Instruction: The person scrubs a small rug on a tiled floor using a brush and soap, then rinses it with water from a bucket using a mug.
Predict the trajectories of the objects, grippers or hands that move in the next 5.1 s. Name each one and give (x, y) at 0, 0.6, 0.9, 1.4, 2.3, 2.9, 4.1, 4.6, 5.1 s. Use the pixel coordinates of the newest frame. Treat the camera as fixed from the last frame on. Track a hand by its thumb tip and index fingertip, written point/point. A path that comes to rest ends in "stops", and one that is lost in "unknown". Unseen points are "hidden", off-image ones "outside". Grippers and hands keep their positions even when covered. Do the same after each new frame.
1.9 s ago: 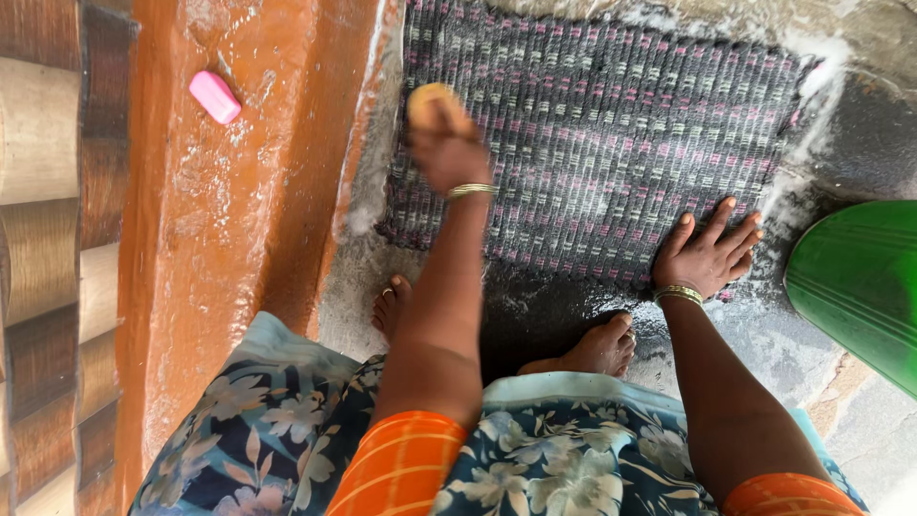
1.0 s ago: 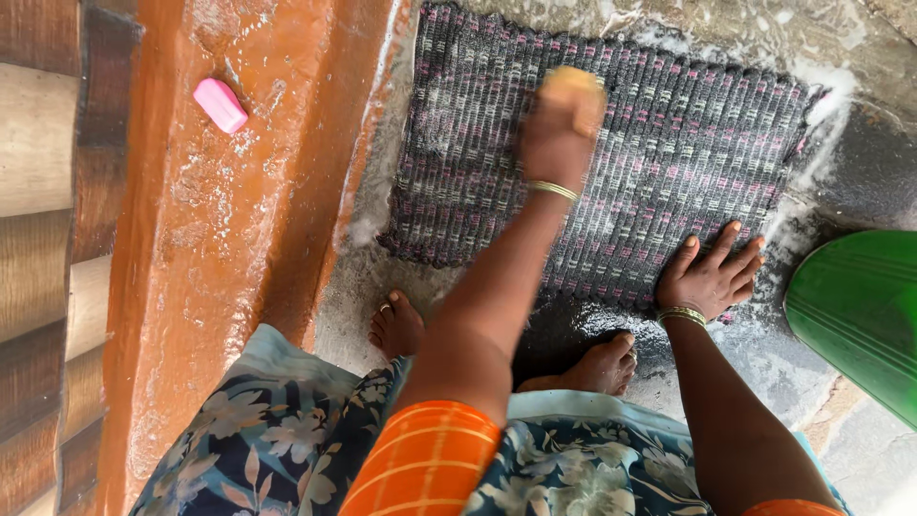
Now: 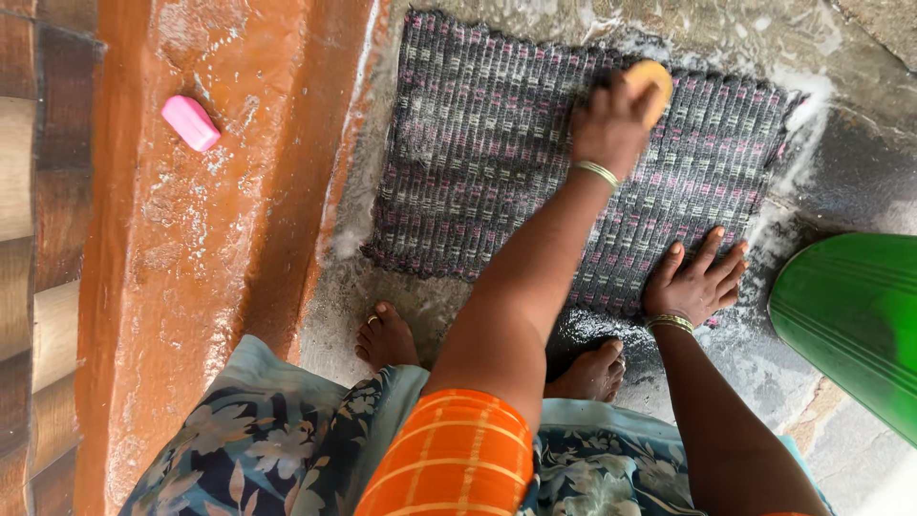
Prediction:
oval orange scrub brush: (640, 95) (566, 55) (524, 73) (562, 204) (592, 279) (463, 238) (567, 229) (597, 209) (428, 124)
left hand: (641, 91)/(619, 69) (576, 81)/(554, 64) (552, 97)/(528, 62) (572, 220)/(548, 188) (592, 287)/(600, 257) (466, 228)/(466, 223) (572, 245)/(581, 213) (600, 227)/(600, 205) (460, 134)/(431, 95)

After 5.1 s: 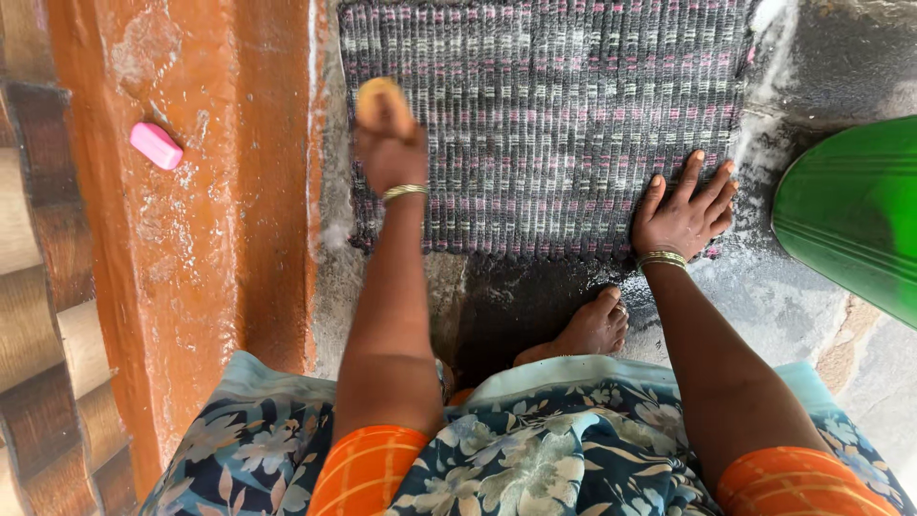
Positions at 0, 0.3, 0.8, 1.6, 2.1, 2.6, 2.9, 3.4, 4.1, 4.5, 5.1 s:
oval orange scrub brush: (384, 113) (527, 120) (582, 199) (463, 149) (449, 42) (585, 66) (448, 35) (506, 122) (490, 277) (521, 303) (521, 303)
left hand: (418, 118)/(381, 85) (539, 138)/(516, 106) (594, 225)/(568, 170) (505, 188)/(457, 146) (461, 89)/(435, 46) (568, 107)/(573, 63) (445, 73)/(425, 41) (519, 162)/(489, 121) (481, 271)/(491, 226) (535, 252)/(518, 203) (549, 229)/(535, 196)
right hand: (660, 177)/(701, 152) (659, 179)/(700, 153) (662, 180)/(705, 155) (660, 176)/(701, 152) (662, 182)/(702, 158) (663, 184)/(703, 159) (659, 184)/(697, 160) (665, 181)/(705, 156) (671, 242)/(659, 209) outside outside

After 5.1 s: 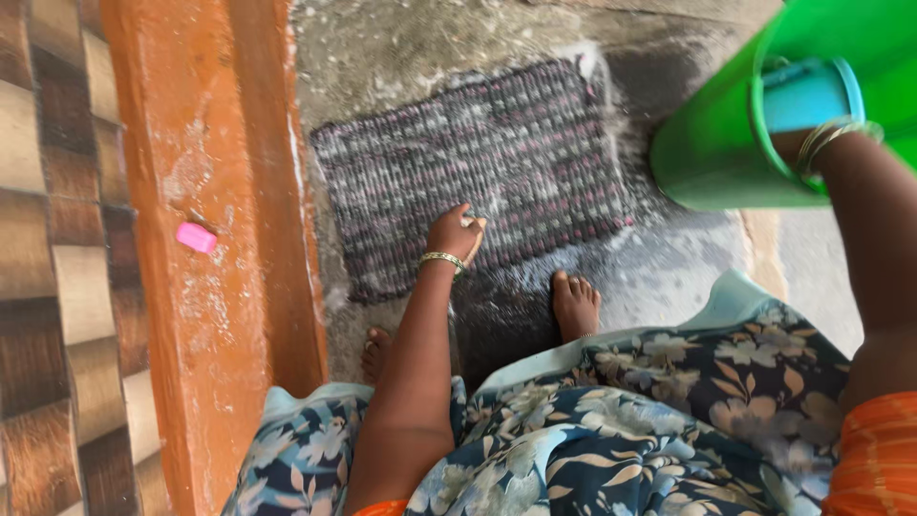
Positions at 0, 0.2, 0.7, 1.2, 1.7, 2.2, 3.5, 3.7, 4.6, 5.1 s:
left hand: (481, 221)/(467, 205) (481, 221)/(464, 206) (489, 199)/(492, 198) (511, 177)/(509, 168) (370, 349)/(341, 296) (365, 395)/(359, 386) (380, 388)/(362, 358) (397, 394)/(373, 355) (474, 432)/(479, 422) (510, 412)/(509, 405)
right hand: (765, 152)/(758, 156) (762, 145)/(748, 149) (725, 93)/(694, 91) (550, 160)/(534, 161) (571, 211)/(555, 206) (643, 323)/(646, 308) outside outside (588, 503)/outside outside

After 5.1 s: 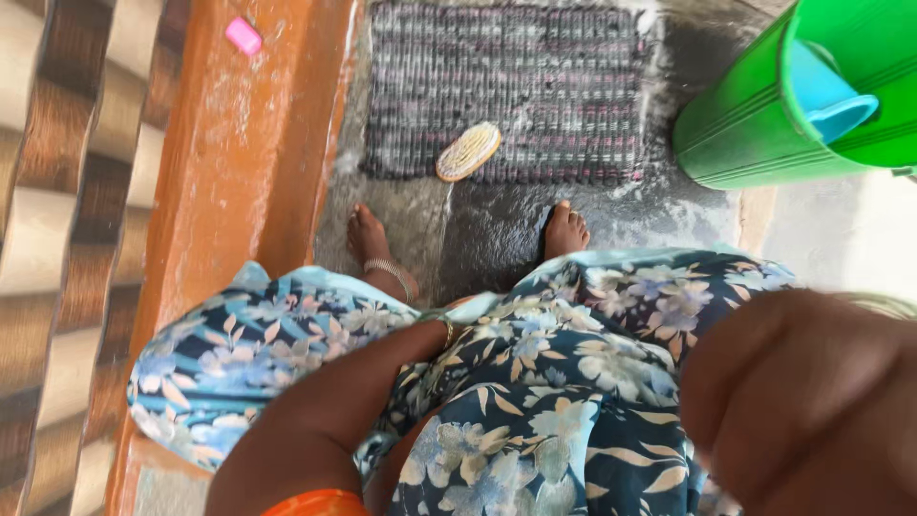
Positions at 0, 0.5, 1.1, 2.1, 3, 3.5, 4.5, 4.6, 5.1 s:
oval orange scrub brush: (468, 151) (468, 151) (467, 153) (621, 137) (582, 64) (603, 24) (622, 15) (573, 23) (571, 69)
left hand: (486, 337)/(485, 335) (433, 278)/(427, 283) (412, 170)/(386, 129) (416, 173)/(389, 129) (422, 172)/(385, 125) (425, 170)/(388, 119) (424, 174)/(388, 125) stops
right hand: (612, 390)/(569, 394) (553, 70)/(544, 41) (464, 173)/(445, 153) (600, 146)/(626, 132) (570, 84)/(595, 73) (598, 39)/(613, 28) (598, 38)/(622, 20) (569, 33)/(586, 46) (562, 89)/(573, 85)

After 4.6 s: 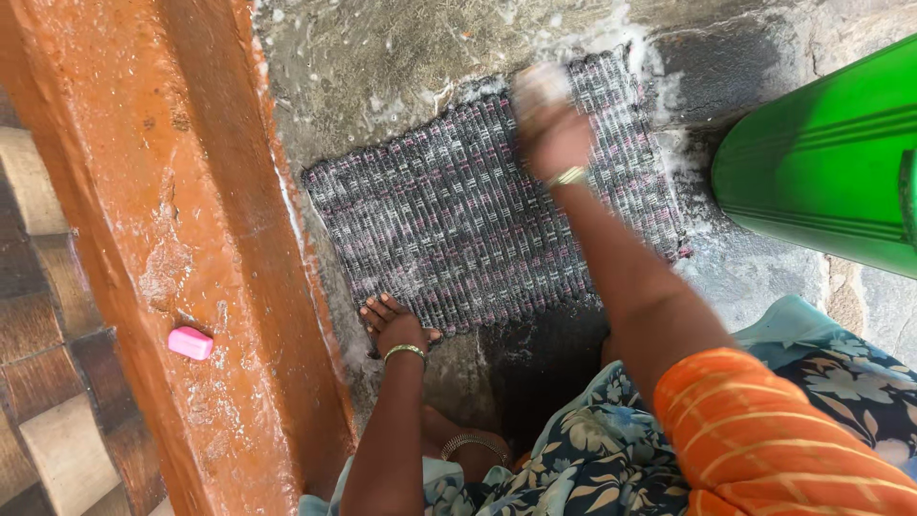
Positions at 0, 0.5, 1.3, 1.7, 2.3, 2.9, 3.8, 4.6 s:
oval orange scrub brush: (542, 97) (563, 167) (651, 238) (457, 325) (505, 188) (620, 99) (575, 126) (569, 213)
right hand: (539, 103)/(567, 106) (559, 191)/(571, 175) (641, 263)/(651, 237) (475, 340)/(452, 331) (498, 218)/(515, 197) (594, 125)/(640, 98) (560, 142)/(606, 138) (563, 234)/(575, 211)

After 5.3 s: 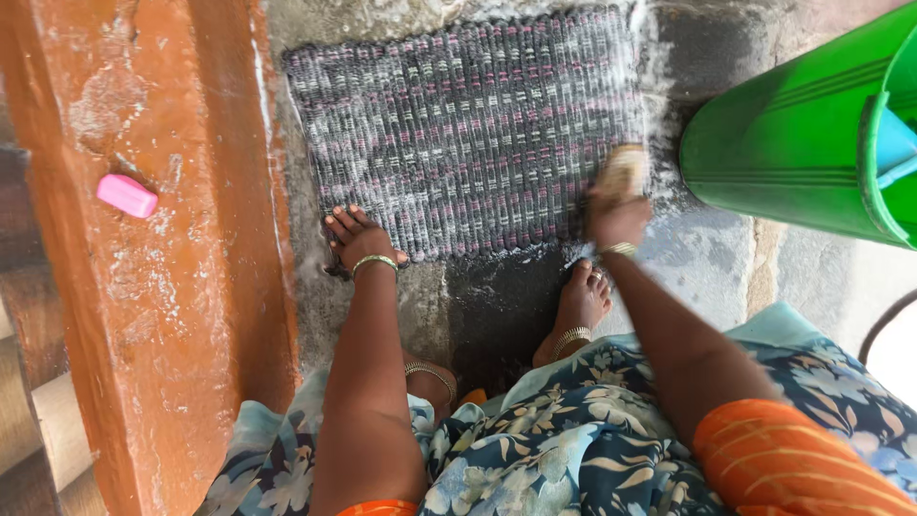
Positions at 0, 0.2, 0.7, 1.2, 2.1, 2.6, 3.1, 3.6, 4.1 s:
oval orange scrub brush: (619, 178) (450, 206) (627, 98) (450, 139) (495, 52) (459, 130) (400, 224) (470, 197) (504, 225)
left hand: (406, 256)/(348, 206) (405, 253)/(349, 200) (408, 257)/(352, 203) (410, 251)/(354, 200) (400, 257)/(350, 205) (408, 256)/(351, 207) (402, 224)/(353, 222) (479, 222)/(451, 195) (512, 245)/(495, 221)
right hand: (594, 190)/(625, 172) (456, 232)/(465, 219) (604, 119)/(638, 89) (457, 173)/(458, 141) (487, 87)/(518, 71) (461, 163)/(460, 129) (535, 190)/(571, 124) (535, 198)/(572, 133) (540, 197)/(574, 131)

